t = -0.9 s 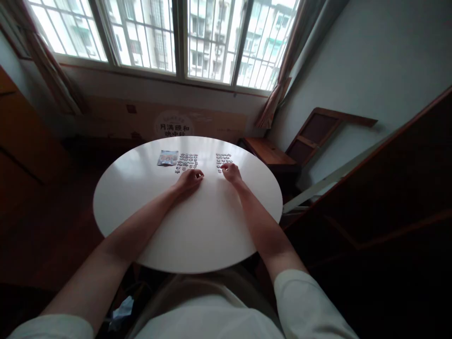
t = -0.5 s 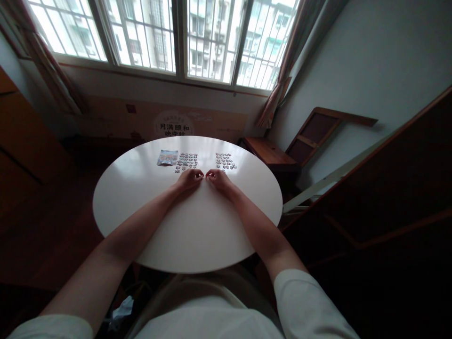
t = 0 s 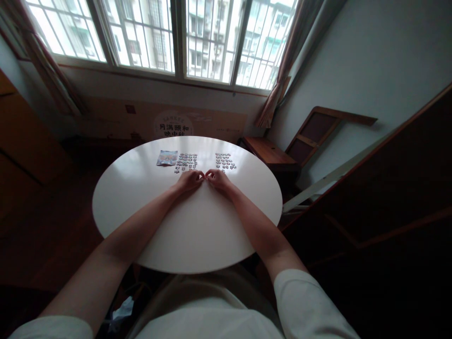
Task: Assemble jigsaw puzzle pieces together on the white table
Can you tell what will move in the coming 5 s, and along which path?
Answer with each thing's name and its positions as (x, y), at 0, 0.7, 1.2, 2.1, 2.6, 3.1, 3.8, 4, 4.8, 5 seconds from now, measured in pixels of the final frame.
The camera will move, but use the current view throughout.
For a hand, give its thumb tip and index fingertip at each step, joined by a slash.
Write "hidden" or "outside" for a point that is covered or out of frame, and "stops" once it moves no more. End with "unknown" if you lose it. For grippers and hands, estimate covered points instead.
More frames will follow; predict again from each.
left hand: (202, 180)/(204, 179) (202, 180)/(204, 178) (202, 180)/(204, 178) (180, 158)/(177, 156) (182, 160)/(177, 156) (178, 157)/(174, 158) (177, 160)/(177, 160) (177, 159)/(177, 159) (172, 161)/(172, 154) (170, 160)/(171, 154)

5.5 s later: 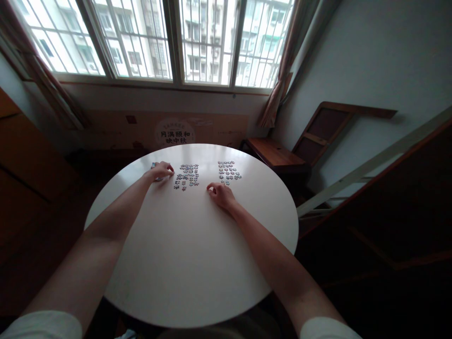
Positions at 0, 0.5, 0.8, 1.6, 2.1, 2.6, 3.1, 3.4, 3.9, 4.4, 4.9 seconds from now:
small blue jigsaw piece: hidden (178, 166) (199, 183) (206, 189) stops
left hand: (174, 175)/(173, 173) (179, 170)/(179, 168) (198, 186)/(198, 185) (201, 197)/(205, 199) (200, 197)/(204, 198) (199, 195)/(203, 195) (196, 191)/(199, 191) (196, 189)/(199, 189) (173, 178)/(174, 178) (174, 179)/(174, 180) (176, 182)/(176, 181)
right hand: (210, 191)/(207, 189) (210, 191)/(207, 189) (202, 187)/(201, 188) (208, 191)/(206, 190) (207, 193)/(204, 194) (207, 192)/(204, 191) (207, 192)/(203, 192) (209, 189)/(205, 188) (203, 207)/(202, 209) stops

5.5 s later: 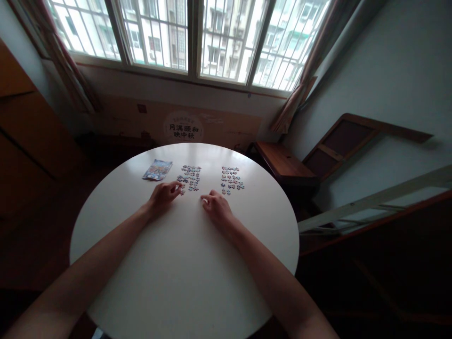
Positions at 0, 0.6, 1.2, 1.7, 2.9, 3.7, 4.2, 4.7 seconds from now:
small blue jigsaw piece: hidden hidden (198, 183) (210, 184) (203, 192) (205, 196) stops
left hand: (180, 189)/(182, 188) (181, 190)/(182, 188) (180, 188)/(181, 186) (180, 188)/(182, 187) (193, 200)/(197, 198) (198, 205)/(203, 197) stops
right hand: (204, 202)/(201, 198) (198, 209)/(195, 208) (202, 186)/(196, 182) (211, 186)/(211, 185) (206, 194)/(203, 192) (207, 199)/(204, 198) (207, 200)/(203, 197) (211, 198)/(206, 194)

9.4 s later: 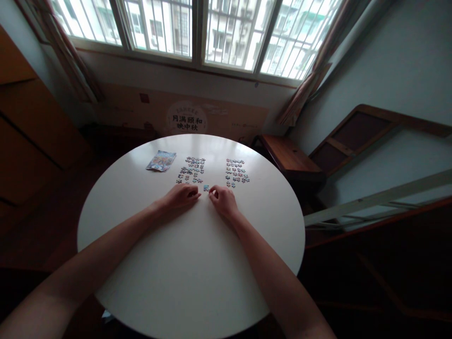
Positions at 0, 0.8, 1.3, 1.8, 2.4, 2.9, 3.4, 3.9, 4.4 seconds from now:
left hand: (200, 195)/(192, 199) (199, 195)/(192, 198) (199, 195)/(192, 198) (199, 195)/(192, 199) (194, 186)/(188, 192) (175, 169)/(173, 175) (194, 164)/(186, 165) stops

